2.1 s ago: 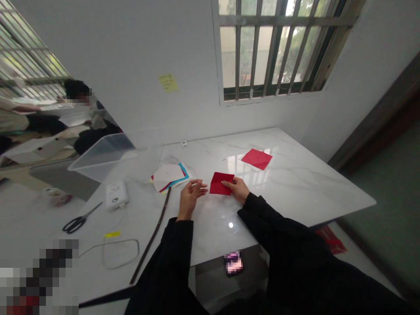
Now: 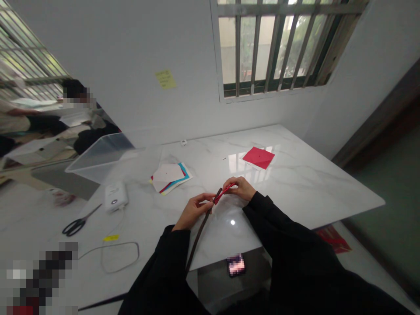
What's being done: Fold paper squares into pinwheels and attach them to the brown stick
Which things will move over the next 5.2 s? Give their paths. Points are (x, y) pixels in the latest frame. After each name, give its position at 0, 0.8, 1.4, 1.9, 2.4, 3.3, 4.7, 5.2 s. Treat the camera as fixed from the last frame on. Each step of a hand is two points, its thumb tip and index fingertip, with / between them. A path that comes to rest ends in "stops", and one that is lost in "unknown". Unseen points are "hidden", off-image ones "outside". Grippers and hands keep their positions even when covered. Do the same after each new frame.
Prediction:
folded red paper pinwheel: (222, 192) (222, 190) (212, 177) (211, 176) (212, 177) (212, 177) (211, 176) (216, 179)
left hand: (214, 204)/(217, 196) (214, 204)/(216, 197) (207, 197)/(207, 189) (206, 196)/(206, 188) (206, 196)/(206, 189) (206, 196)/(206, 189) (205, 196)/(205, 189) (208, 199)/(209, 191)
right hand: (222, 192)/(222, 190) (224, 190)/(223, 182) (229, 176)/(231, 167) (227, 178)/(226, 176) (227, 179)/(232, 193) (225, 180)/(225, 183) (228, 177)/(233, 168) (228, 176)/(227, 172)

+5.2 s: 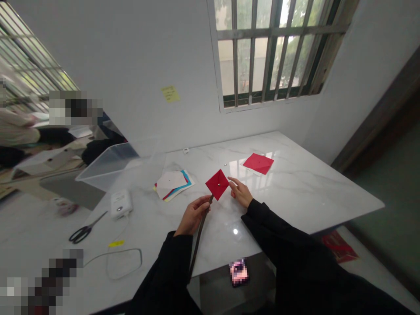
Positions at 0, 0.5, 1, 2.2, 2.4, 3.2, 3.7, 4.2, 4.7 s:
right hand: (230, 182)/(228, 178) (229, 183)/(226, 190) (229, 184)/(228, 191) (229, 184)/(226, 185) (228, 185)/(231, 199) (229, 183)/(228, 191) (229, 183)/(228, 194) (229, 183)/(226, 184) (230, 183)/(233, 198)

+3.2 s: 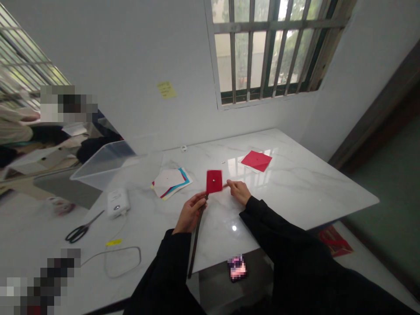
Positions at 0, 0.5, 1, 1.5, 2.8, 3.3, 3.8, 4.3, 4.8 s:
right hand: (227, 181)/(226, 189) (227, 181)/(226, 191) (227, 181)/(224, 182) (228, 180)/(231, 195) (227, 180)/(230, 195) (228, 180)/(226, 177) (228, 180)/(226, 188) (228, 179)/(229, 189) (228, 180)/(224, 182)

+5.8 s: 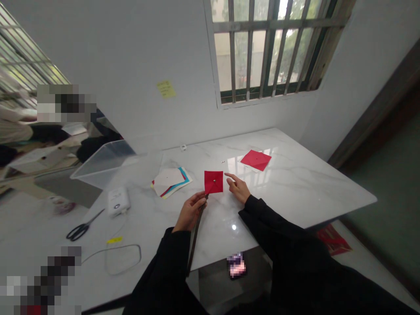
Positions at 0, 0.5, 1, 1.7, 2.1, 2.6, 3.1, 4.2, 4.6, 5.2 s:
right hand: (228, 178)/(224, 176) (226, 181)/(223, 191) (223, 185)/(221, 192) (226, 181)/(225, 186) (228, 179)/(228, 188) (227, 179)/(227, 170) (228, 178)/(227, 181) (227, 179)/(224, 177) (227, 180)/(225, 187) (226, 181)/(226, 191)

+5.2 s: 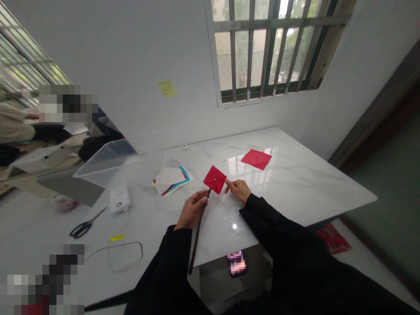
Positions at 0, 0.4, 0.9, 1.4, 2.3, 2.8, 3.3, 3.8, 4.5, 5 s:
right hand: (226, 180)/(227, 189) (227, 179)/(228, 192) (227, 179)/(229, 193) (227, 179)/(228, 191) (229, 177)/(228, 183) (229, 176)/(232, 189) (227, 178)/(226, 179) (230, 177)/(228, 179) (228, 178)/(227, 176) (228, 178)/(226, 182)

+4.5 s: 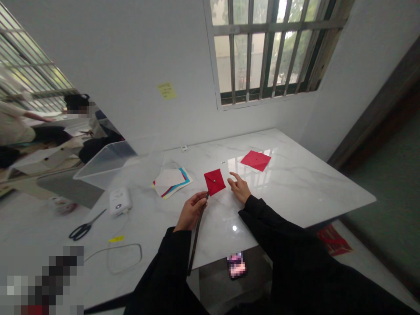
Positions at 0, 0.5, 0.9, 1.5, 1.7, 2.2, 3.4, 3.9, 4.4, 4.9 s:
folded red paper pinwheel: (215, 182) (211, 179) (211, 180) (211, 180) (211, 180) (211, 180) (201, 175) (195, 181) (197, 183) (201, 184)
long brown stick: (198, 228) (200, 227) (200, 226) (200, 227) (199, 227) (199, 227) (219, 210) (211, 219) (212, 220) (207, 228)
left hand: (208, 199)/(207, 193) (206, 198)/(205, 192) (206, 198)/(205, 192) (206, 198)/(206, 192) (206, 198)/(205, 192) (206, 198)/(205, 191) (206, 188)/(204, 184) (192, 182)/(193, 180) (196, 181)/(197, 178) (200, 184)/(202, 181)
right hand: (228, 179)/(227, 177) (228, 179)/(225, 183) (230, 177)/(233, 191) unknown

